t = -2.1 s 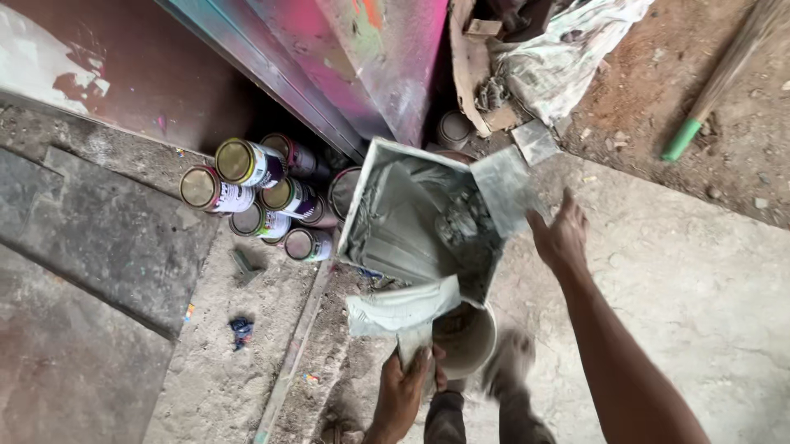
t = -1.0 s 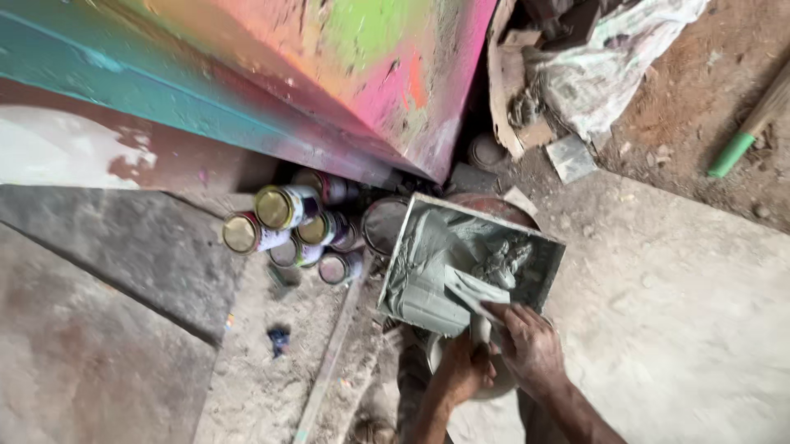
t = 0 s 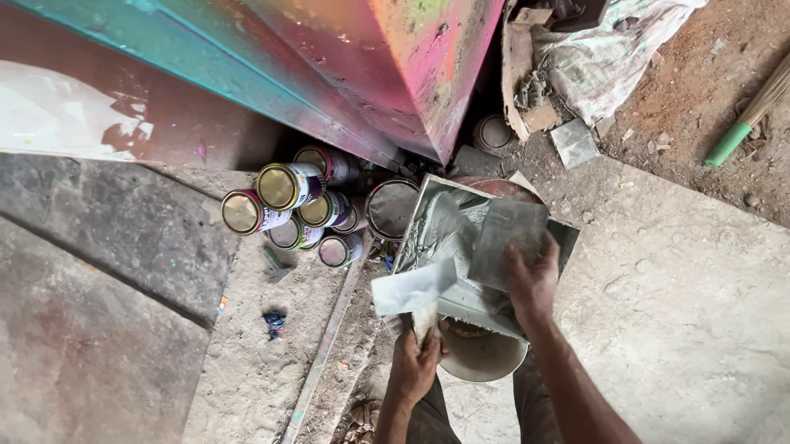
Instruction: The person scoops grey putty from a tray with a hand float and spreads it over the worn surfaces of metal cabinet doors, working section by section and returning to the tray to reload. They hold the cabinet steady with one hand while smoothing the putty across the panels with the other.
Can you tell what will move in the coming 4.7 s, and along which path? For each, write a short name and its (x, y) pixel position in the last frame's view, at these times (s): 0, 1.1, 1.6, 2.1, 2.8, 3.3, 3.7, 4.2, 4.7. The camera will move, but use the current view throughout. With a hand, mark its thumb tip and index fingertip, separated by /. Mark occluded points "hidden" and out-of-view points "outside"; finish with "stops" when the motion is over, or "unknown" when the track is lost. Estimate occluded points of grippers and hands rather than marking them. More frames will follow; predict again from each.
wide putty knife with handle: (417, 294) (482, 256) (483, 273) (459, 289) (482, 263) (453, 291) (440, 280) (430, 281) (429, 281)
flat rectangular metal scraper plate: (507, 243) (569, 319) (514, 284) (518, 254) (545, 301) (549, 266) (554, 285) (498, 288) (535, 284)
left hand: (441, 332)/(448, 328) (468, 291)/(446, 250) (464, 326)/(463, 284) (458, 332)/(468, 326) (450, 300)/(452, 258) (442, 319)/(429, 289) (429, 317)/(415, 280) (420, 319)/(407, 281) (427, 319)/(429, 316)
right hand: (511, 248)/(537, 231) (591, 347)/(578, 328) (533, 309)/(515, 288) (534, 263)/(529, 260) (563, 327)/(538, 307) (552, 270)/(561, 269) (548, 298)/(562, 284) (494, 291)/(499, 278) (538, 293)/(545, 278)

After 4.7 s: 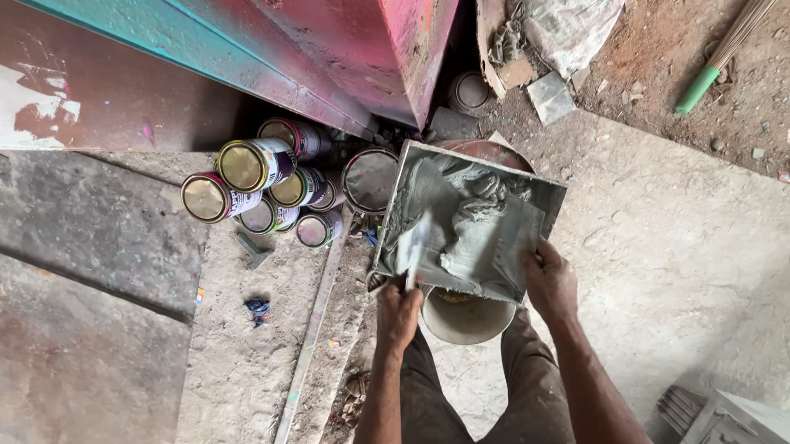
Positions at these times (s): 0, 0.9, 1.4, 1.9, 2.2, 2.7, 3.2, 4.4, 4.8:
wide putty knife with handle: (415, 250) (470, 246) (464, 253) (470, 255) (473, 254) (484, 309) (489, 287) (463, 288) (474, 262)
flat rectangular metal scraper plate: (521, 243) (515, 267) (521, 262) (570, 288) (537, 284) (534, 194) stops
left hand: (416, 289)/(417, 285) (469, 291)/(480, 295) (466, 301)/(481, 301) (451, 291)/(439, 249) (451, 300)/(446, 257) (468, 327)/(464, 312) (483, 314)/(501, 320) (379, 283)/(395, 275) (380, 285)/(404, 274)
right hand: (525, 252)/(530, 236) (538, 281)/(530, 266) (549, 263)/(539, 257) (593, 303)/(578, 289) (554, 297)/(530, 286) (538, 178)/(541, 152) (523, 301)/(521, 284) (446, 300)/(438, 263) (471, 263)/(458, 241)

